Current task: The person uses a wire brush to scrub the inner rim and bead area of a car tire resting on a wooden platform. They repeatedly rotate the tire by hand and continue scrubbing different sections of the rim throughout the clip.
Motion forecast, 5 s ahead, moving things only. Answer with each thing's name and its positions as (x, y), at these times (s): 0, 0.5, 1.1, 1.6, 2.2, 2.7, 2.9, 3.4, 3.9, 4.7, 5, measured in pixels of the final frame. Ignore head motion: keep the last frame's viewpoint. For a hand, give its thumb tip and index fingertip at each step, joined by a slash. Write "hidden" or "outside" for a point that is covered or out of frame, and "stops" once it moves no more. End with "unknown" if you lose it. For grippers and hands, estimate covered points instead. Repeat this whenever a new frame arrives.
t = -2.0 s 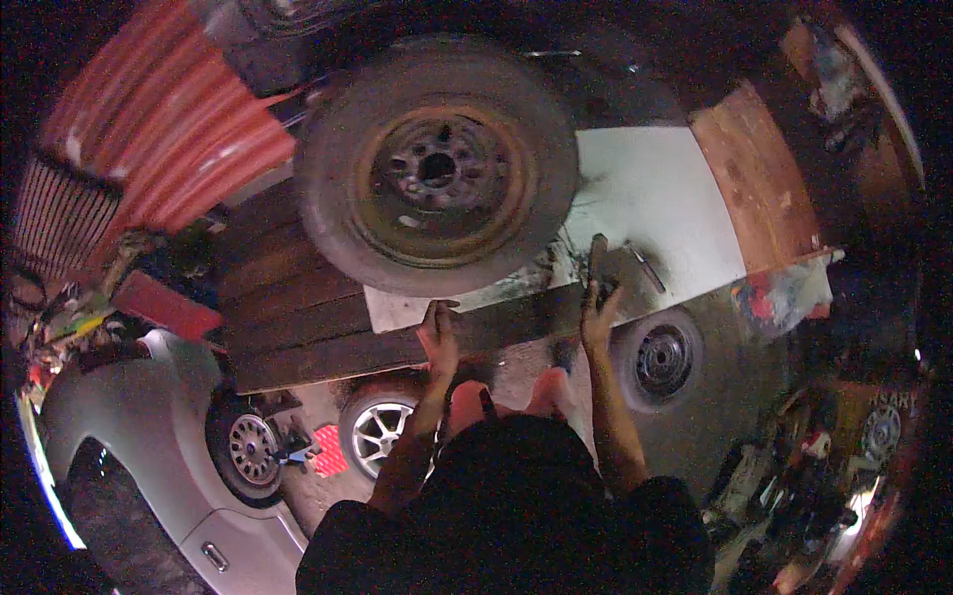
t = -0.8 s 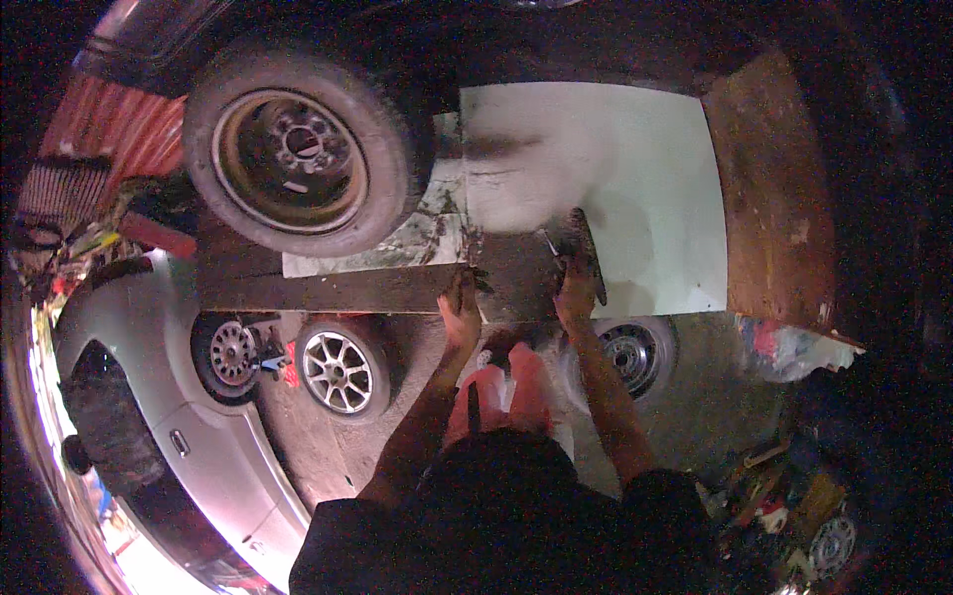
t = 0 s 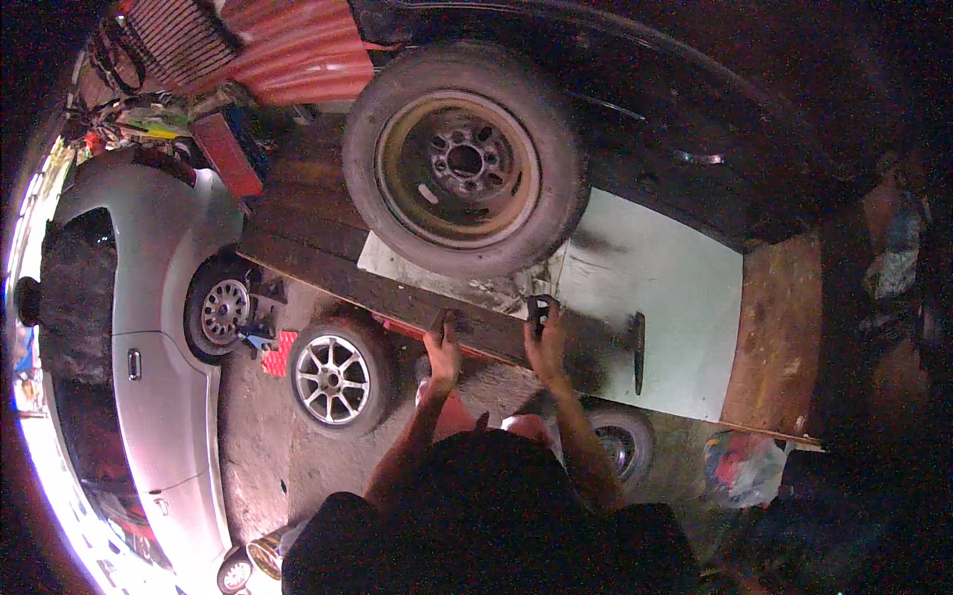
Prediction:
small black-handled wire brush: (538, 314) (440, 191) (455, 133) (442, 130) (447, 130) (444, 131) (425, 151) (412, 147) (445, 140) (448, 134) (428, 146)
left hand: (447, 317)/(456, 317) (402, 243)/(406, 237) (406, 195)/(367, 145) (403, 198)/(364, 147) (405, 198)/(362, 151) (400, 204)/(360, 156) (403, 206)/(369, 158) (405, 219)/(390, 173) (405, 221)/(394, 174) (403, 233)/(392, 183) (406, 233)/(395, 181)
right hand: (527, 321)/(545, 298) (475, 240)/(501, 223) (487, 164)/(511, 158) (473, 162)/(491, 160) (477, 159)/(494, 155) (473, 171)/(481, 162) (468, 182)/(474, 168) (459, 172)/(467, 164) (477, 165)/(494, 156) (474, 167)/(486, 157) (466, 182)/(477, 171)

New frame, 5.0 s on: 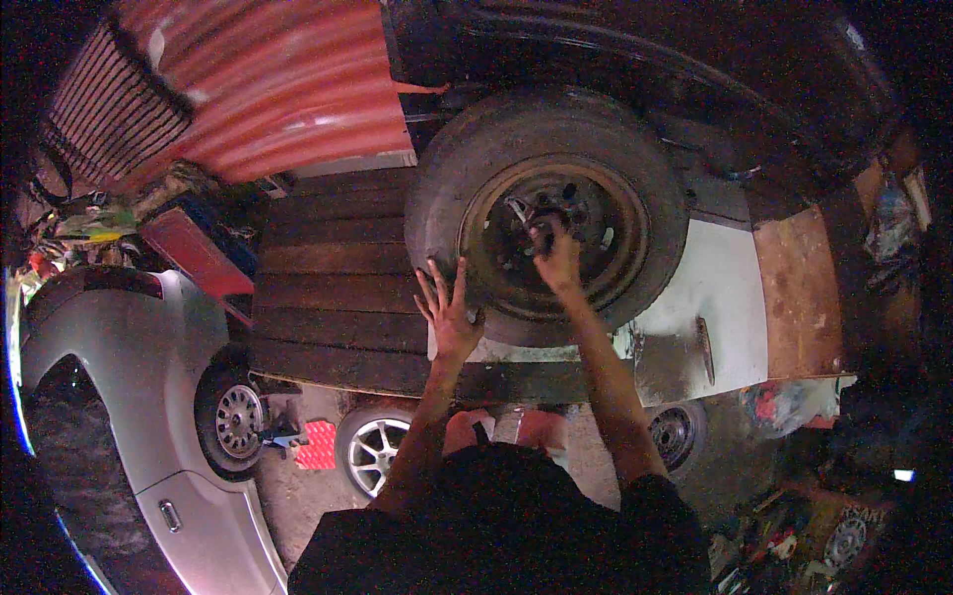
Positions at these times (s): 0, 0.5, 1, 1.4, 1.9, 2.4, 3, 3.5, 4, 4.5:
small black-handled wire brush: (529, 222) (519, 251) (527, 216) (526, 215) (530, 213) (533, 232) (527, 233) (536, 242) (534, 246) (532, 266)
left hand: (480, 311)/(462, 258) (488, 311)/(459, 259) (488, 317)/(469, 267) (486, 324)/(467, 275) (487, 320)/(471, 272) (489, 322)/(478, 275) (485, 326)/(487, 292) (481, 329)/(490, 295) (470, 328)/(466, 283) (468, 313)/(435, 265)
right hand: (531, 240)/(538, 225) (521, 255)/(523, 242) (529, 228)/(530, 214) (531, 225)/(533, 216) (539, 228)/(538, 219) (536, 245)/(540, 231) (534, 245)/(542, 235) (540, 255)/(549, 249) (534, 256)/(542, 244) (534, 277)/(537, 266)

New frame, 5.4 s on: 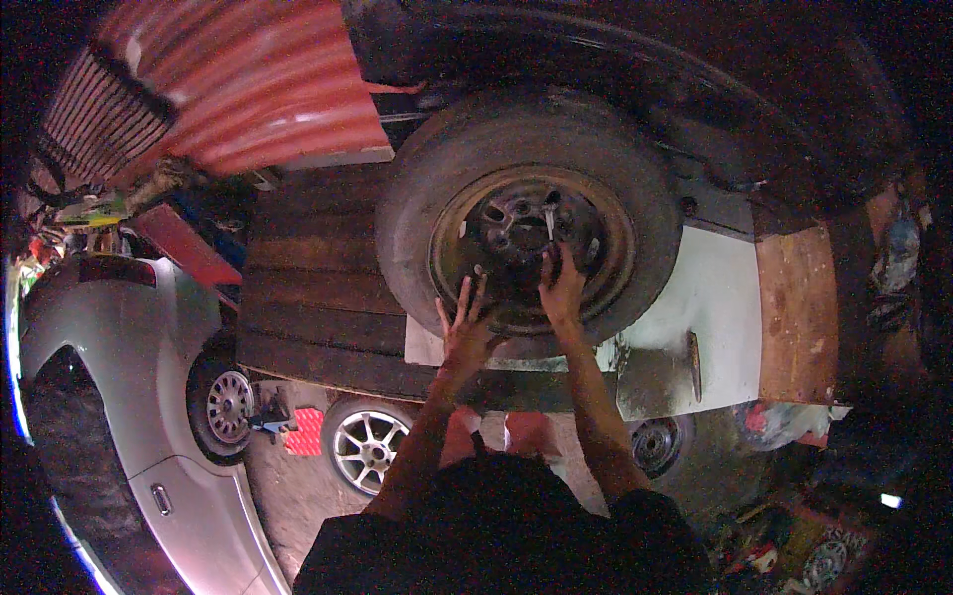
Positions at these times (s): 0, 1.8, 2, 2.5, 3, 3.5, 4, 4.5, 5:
small black-handled wire brush: (551, 237) (542, 221) (549, 212) (546, 227) (567, 223) (548, 230) (550, 218) (555, 230) (554, 247)
right hand: (548, 252)/(558, 239) (528, 265)/(547, 228) (532, 256)/(555, 216) (534, 260)/(552, 227) (556, 242)/(572, 226) (543, 251)/(557, 238) (536, 256)/(558, 226) (551, 250)/(565, 239) (553, 263)/(560, 238)

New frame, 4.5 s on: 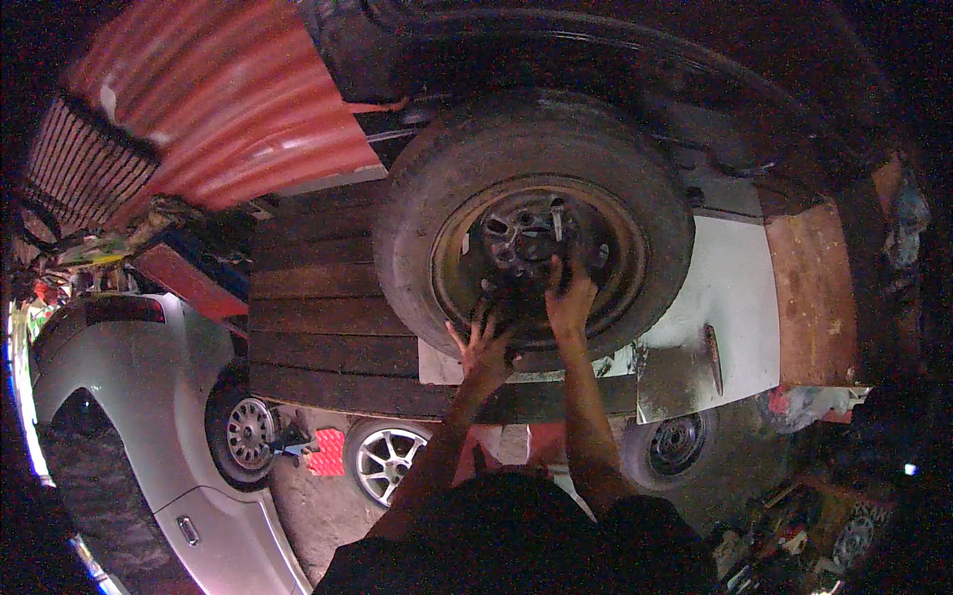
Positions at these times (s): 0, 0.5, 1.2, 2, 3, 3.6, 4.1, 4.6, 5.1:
small black-handled wire brush: (560, 238) (561, 255) (558, 244) (560, 246) (579, 235) (577, 234) (571, 238) (560, 250) (559, 254)
right hand: (558, 259)/(571, 246) (561, 272)/(565, 245) (560, 273)/(562, 250) (557, 270)/(562, 249) (571, 286)/(581, 251) (570, 278)/(573, 256) (568, 270)/(572, 249) (561, 275)/(570, 249) (567, 268)/(572, 248)

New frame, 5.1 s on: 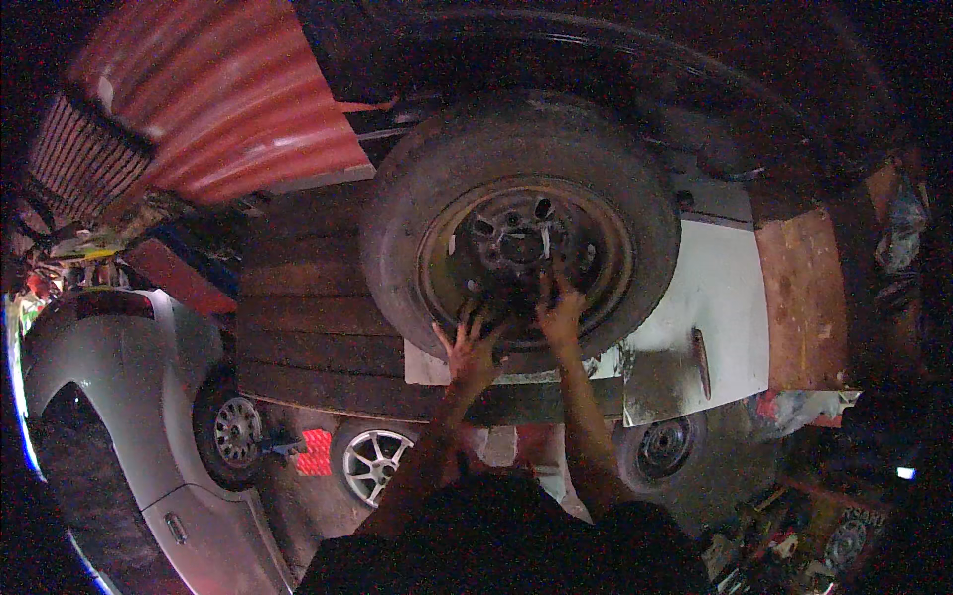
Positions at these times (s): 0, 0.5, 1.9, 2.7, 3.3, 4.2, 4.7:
small black-handled wire brush: (546, 256) (549, 253) (574, 250) (563, 237) (552, 228) (532, 222) (491, 247)
left hand: (507, 357)/(504, 324) (505, 356)/(505, 322) (503, 357)/(504, 324) (504, 357)/(503, 323) (502, 358)/(501, 325) (438, 297)/(362, 248) (441, 299)/(367, 249)
right hand: (554, 270)/(560, 250) (548, 274)/(556, 252) (575, 255)/(587, 235) (552, 264)/(566, 230) (539, 246)/(549, 218) (515, 249)/(526, 219) (507, 266)/(507, 244)

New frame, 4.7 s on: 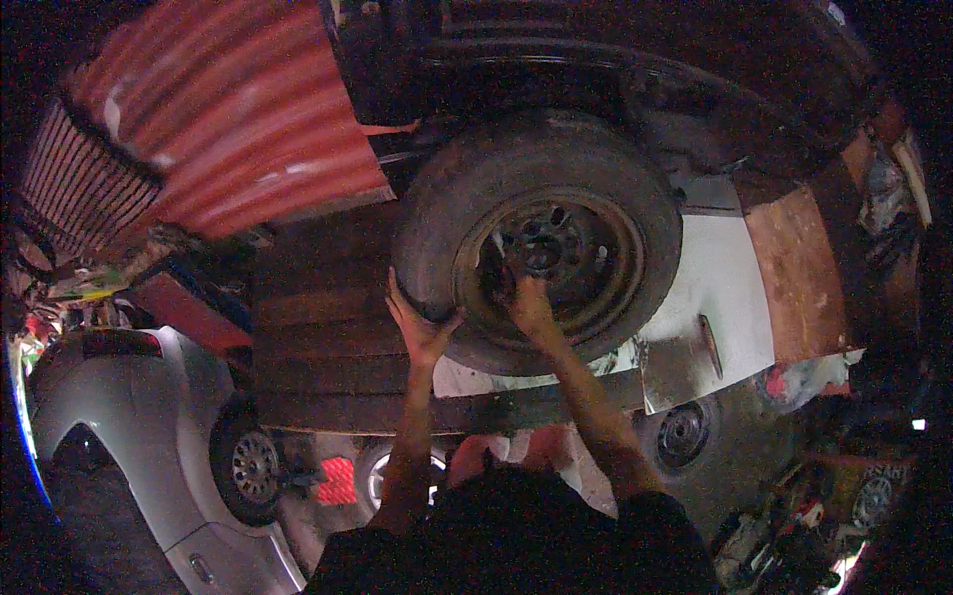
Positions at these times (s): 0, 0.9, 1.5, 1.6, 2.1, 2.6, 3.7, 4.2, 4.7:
small black-handled wire brush: (505, 260) (501, 255) (499, 283) (501, 251) (502, 284) (509, 299) (520, 246) (502, 268) (505, 308)
left hand: (465, 313)/(391, 271) (460, 314)/(390, 271) (462, 311)/(390, 268) (460, 313)/(388, 272) (480, 322)/(403, 284) (485, 327)/(410, 290) (468, 298)/(382, 259) (466, 298)/(391, 262) (467, 320)/(382, 275)
right hand: (522, 277)/(519, 256) (506, 290)/(505, 261) (518, 302)/(514, 280) (507, 295)/(505, 269) (511, 308)/(506, 284) (523, 323)/(515, 296) (515, 268)/(526, 252) (506, 292)/(511, 262) (508, 329)/(507, 297)

